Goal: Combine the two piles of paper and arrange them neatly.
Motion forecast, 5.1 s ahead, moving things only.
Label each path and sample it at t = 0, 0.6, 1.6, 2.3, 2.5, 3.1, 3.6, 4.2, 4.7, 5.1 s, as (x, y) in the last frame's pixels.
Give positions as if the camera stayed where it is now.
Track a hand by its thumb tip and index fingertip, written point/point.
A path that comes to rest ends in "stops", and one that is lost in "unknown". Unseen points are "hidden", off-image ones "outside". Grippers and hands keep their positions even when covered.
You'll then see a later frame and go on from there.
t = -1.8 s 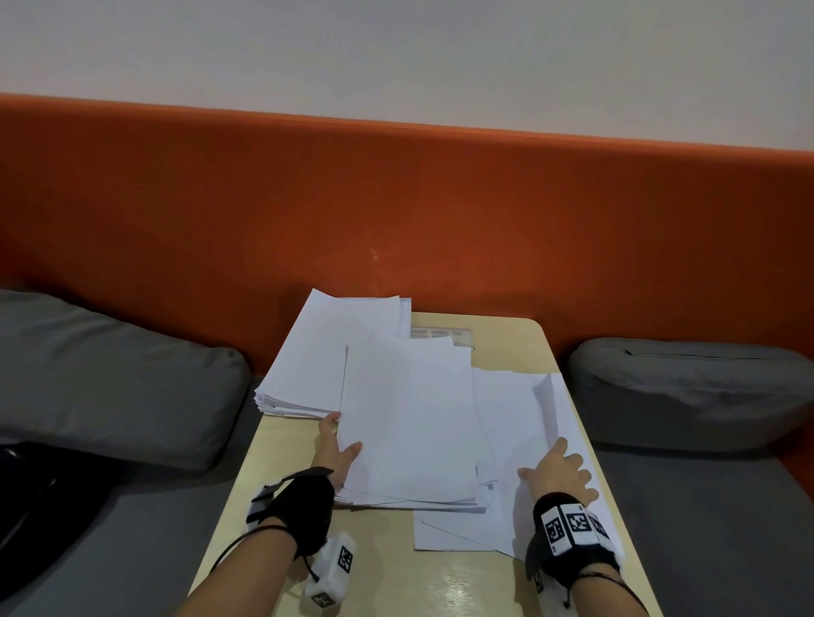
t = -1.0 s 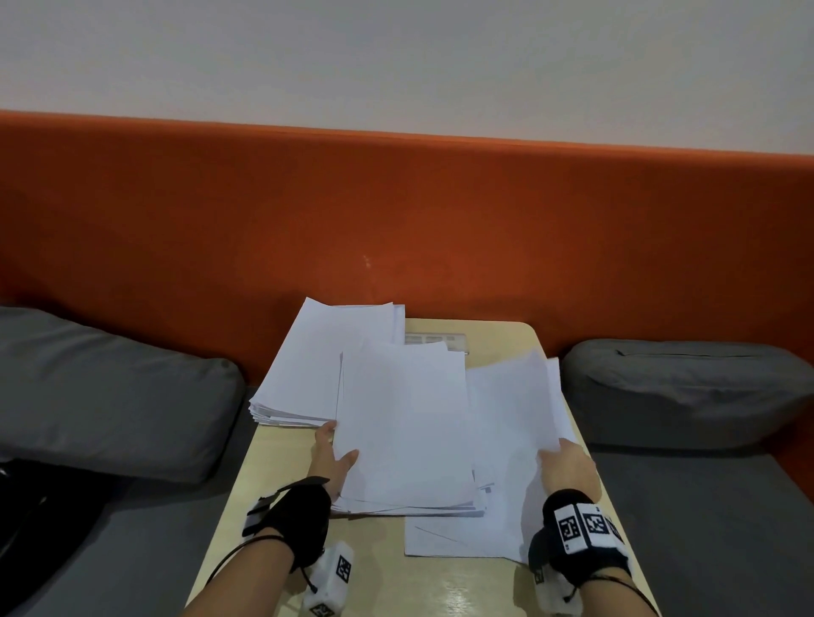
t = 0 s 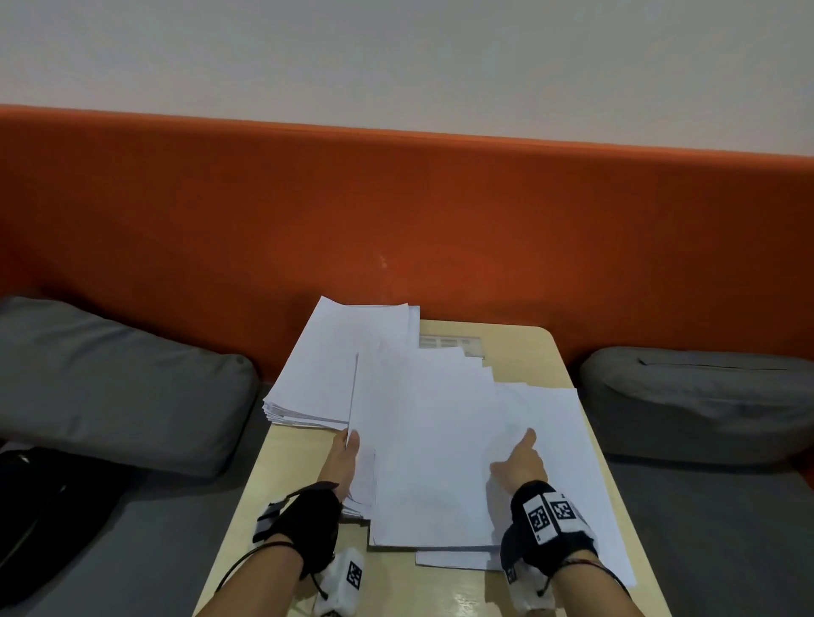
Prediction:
thinner stack of white paper: (420, 439) (422, 444) (422, 450) (440, 430) (463, 402) (469, 393) (468, 407) (432, 452) (429, 448) (416, 474)
loose white paper sheet: (515, 439) (508, 457) (438, 419) hidden hidden hidden hidden hidden hidden hidden
loose white paper sheet: (566, 468) (566, 468) (566, 468) (566, 468) (566, 468) (566, 468) (566, 468) (566, 468) (531, 478) (487, 355)
left hand: (357, 431)/(345, 423) (378, 465)/(358, 441) (351, 424)/(349, 429) (390, 437)/(380, 410) (398, 420)/(391, 389) (425, 360)/(397, 341) (420, 356)/(387, 325) (383, 458)/(377, 444) (382, 455)/(373, 453) (368, 418)/(363, 439)
right hand: (500, 463)/(533, 430) (515, 493)/(551, 475) (511, 437)/(511, 420) (484, 449)/(516, 425) (489, 417)/(502, 418) (505, 379)/(526, 352) (491, 381)/(503, 369) (531, 470)/(569, 460) (560, 447)/(560, 439) (560, 344)/(566, 342)

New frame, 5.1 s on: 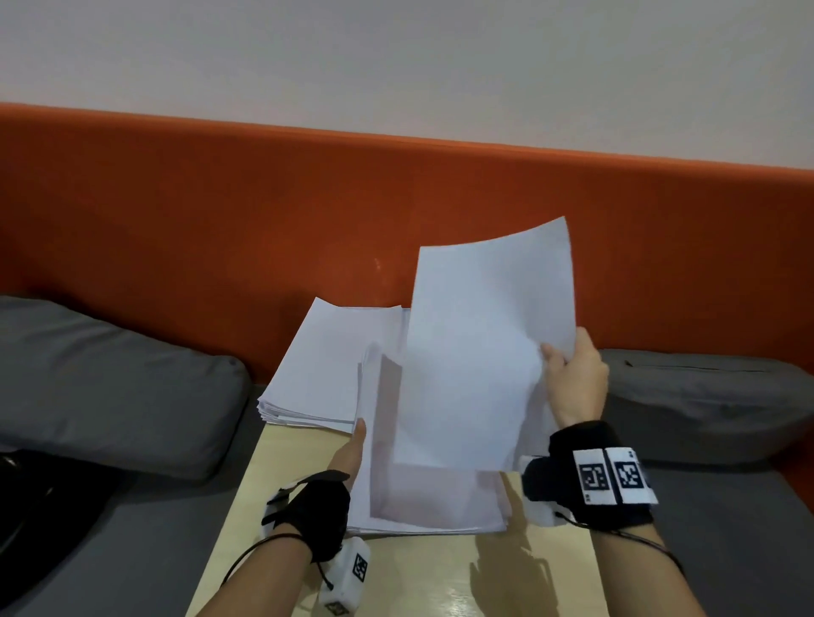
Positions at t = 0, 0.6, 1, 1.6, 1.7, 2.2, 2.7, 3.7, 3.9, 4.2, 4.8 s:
thick stack of white paper: (332, 363) (332, 363) (332, 363) (332, 363) (332, 363) (332, 363) (332, 363) (357, 311) (362, 316) (381, 328) (418, 368)
thinner stack of white paper: (413, 468) (430, 435) (464, 337) (460, 369) (461, 371) (452, 381) (381, 302) (353, 359) (357, 363) hidden hidden
loose white paper sheet: (483, 350) (431, 432) hidden hidden hidden hidden hidden hidden hidden hidden hidden
left hand: (364, 417)/(358, 438) (380, 452)/(374, 427) (406, 377)/(395, 359) (418, 332)/(398, 311) (419, 330)/(397, 304) (397, 438)/(390, 426) (316, 336)/(305, 335) (322, 381)/(281, 369) (325, 387)/(284, 371) (335, 389)/(299, 371) (380, 406)/(366, 412)
right hand: (551, 342)/(558, 341) (448, 458)/(485, 431) (489, 382)/(494, 369) (496, 346)/(510, 332) (503, 339)/(513, 322) (470, 454)/(472, 453) (412, 370)/(416, 362) (374, 376)/(397, 373) (383, 381)/(401, 392) (405, 401)/(424, 410) (416, 428)/(420, 432)

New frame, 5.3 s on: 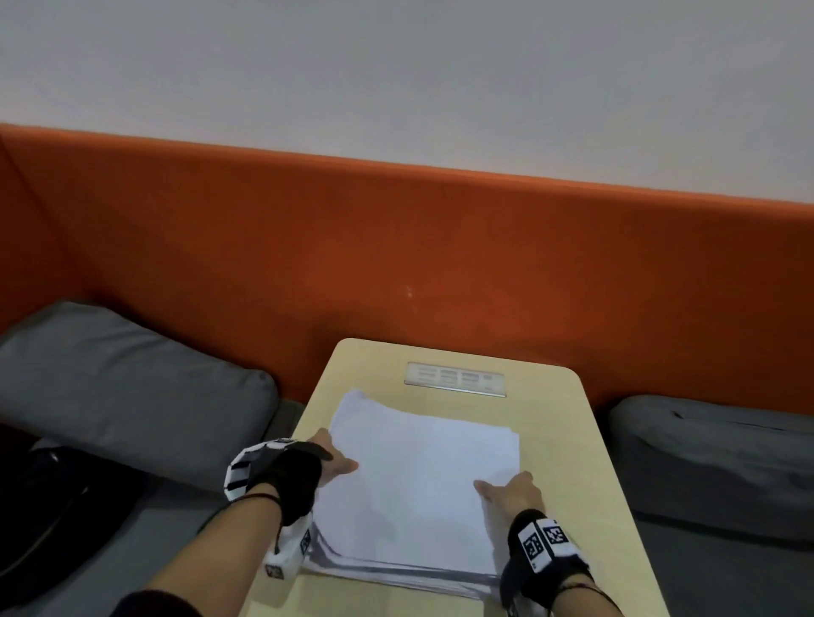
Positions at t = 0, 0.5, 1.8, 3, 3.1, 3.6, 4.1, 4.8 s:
thick stack of white paper: (417, 494) (455, 429) (487, 394) (550, 476) hidden (534, 455) (523, 473) (536, 495)
left hand: (358, 460)/(323, 433) (399, 396)/(382, 379) (397, 371)/(371, 347) (392, 371)/(367, 356) (377, 362)/(363, 349) (371, 341)/(359, 342) (406, 402)/(366, 367) (386, 404)/(384, 379)
right hand: (480, 484)/(523, 485) (502, 451)/(527, 456) (518, 411)/(542, 396) (560, 406)/(554, 397) (585, 396)/(555, 401) (583, 386)/(562, 404) (523, 433)/(546, 417) (462, 401)/(460, 389)

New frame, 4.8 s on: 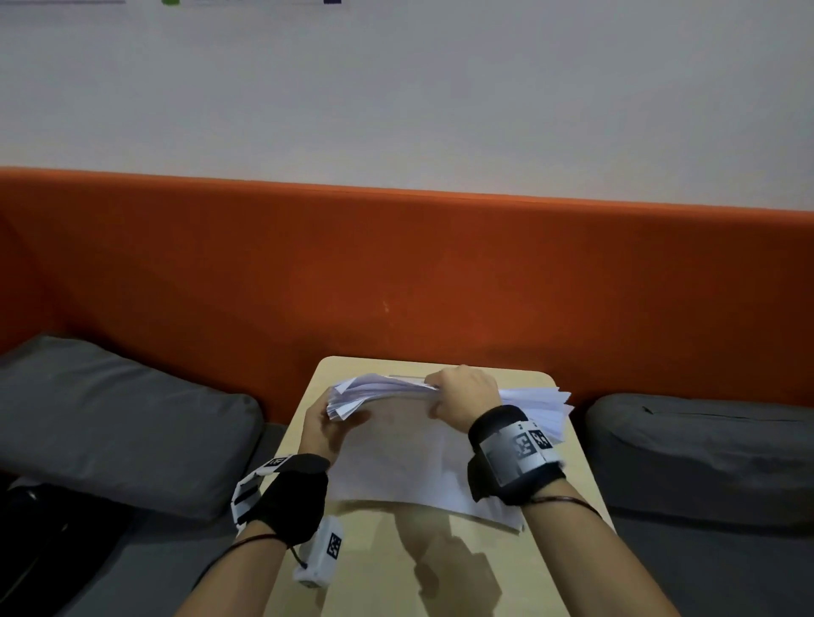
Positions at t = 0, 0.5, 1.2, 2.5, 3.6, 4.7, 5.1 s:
thick stack of white paper: (432, 445) (429, 401) (446, 431) (447, 409) (433, 420) (452, 422) (453, 402)
left hand: (363, 415)/(359, 390) (376, 380)/(369, 370) (402, 397)/(399, 374) (389, 357)/(391, 348) (415, 387)/(390, 352) (406, 380)/(396, 360) (403, 358)/(386, 336)
right hand: (434, 406)/(431, 395) (478, 393)/(483, 377) (492, 451)/(505, 415) (503, 396)/(515, 375) (408, 344)/(411, 340) (507, 399)/(523, 374) (494, 380)/(506, 374)

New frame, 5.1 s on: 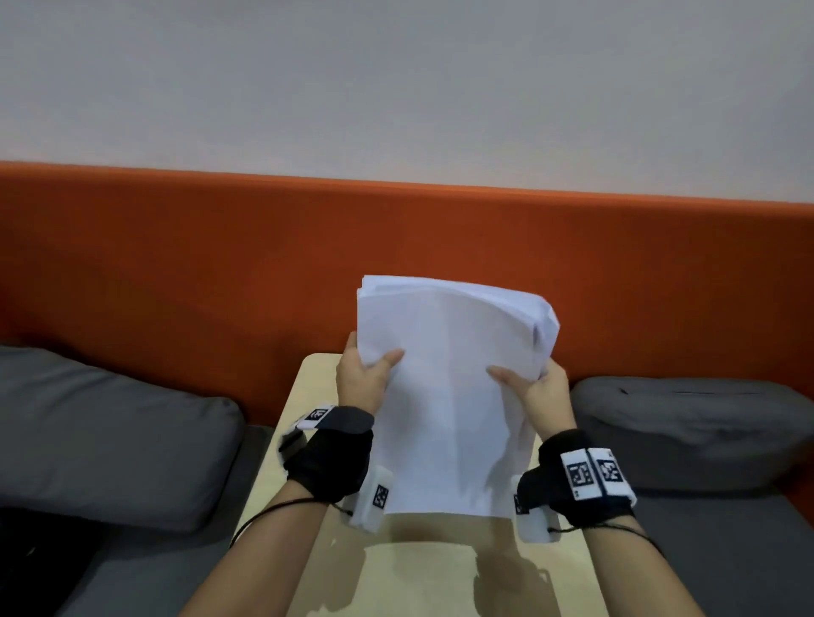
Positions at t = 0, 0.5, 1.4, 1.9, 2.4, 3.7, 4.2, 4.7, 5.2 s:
thick stack of white paper: (452, 392) (446, 455) (446, 397) (443, 401) (451, 402) (461, 450) (460, 449) (465, 430) (451, 447)
left hand: (399, 350)/(380, 329) (409, 437)/(396, 404) (402, 390)/(375, 369) (397, 387)/(385, 371) (390, 417)/(372, 416) (376, 412)/(375, 406) (393, 411)/(366, 382) (382, 408)/(374, 388) (381, 419)/(352, 379)
right hand: (490, 368)/(502, 361) (486, 425)/(493, 417) (484, 409)/(495, 390) (479, 361)/(485, 323) (474, 371)/(493, 358) (540, 447)/(547, 435) (541, 445)/(555, 430) (534, 436)/(550, 417) (548, 417)/(549, 401)

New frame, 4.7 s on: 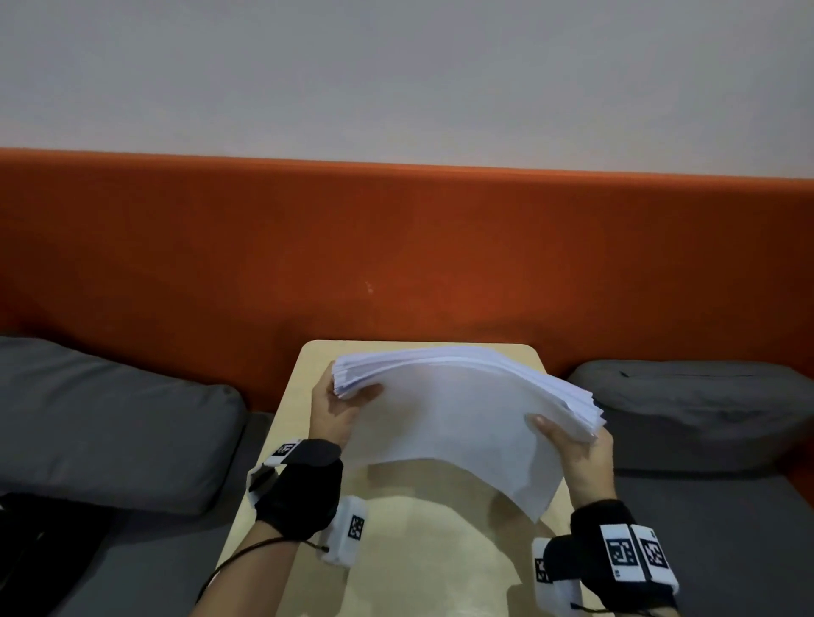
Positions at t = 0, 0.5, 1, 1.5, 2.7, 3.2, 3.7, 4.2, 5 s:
thick stack of white paper: (460, 415) (447, 431) (452, 433) (443, 432) (446, 441) (446, 444) (445, 438) (450, 437) (438, 441)
left hand: (378, 394)/(369, 374) (377, 405)/(347, 366) (375, 407)/(348, 362) (380, 415)/(349, 362) (358, 383)/(357, 382) (315, 371)/(341, 370) (342, 413)/(339, 369) (364, 495)/(337, 378) (368, 409)/(358, 390)
right hand: (530, 420)/(547, 400) (545, 401)/(545, 384) (541, 412)/(542, 414) (520, 459)/(530, 408) (546, 428)/(535, 408) (518, 453)/(521, 417) (509, 425)/(522, 412) (513, 427)/(520, 410) (411, 408)/(425, 389)

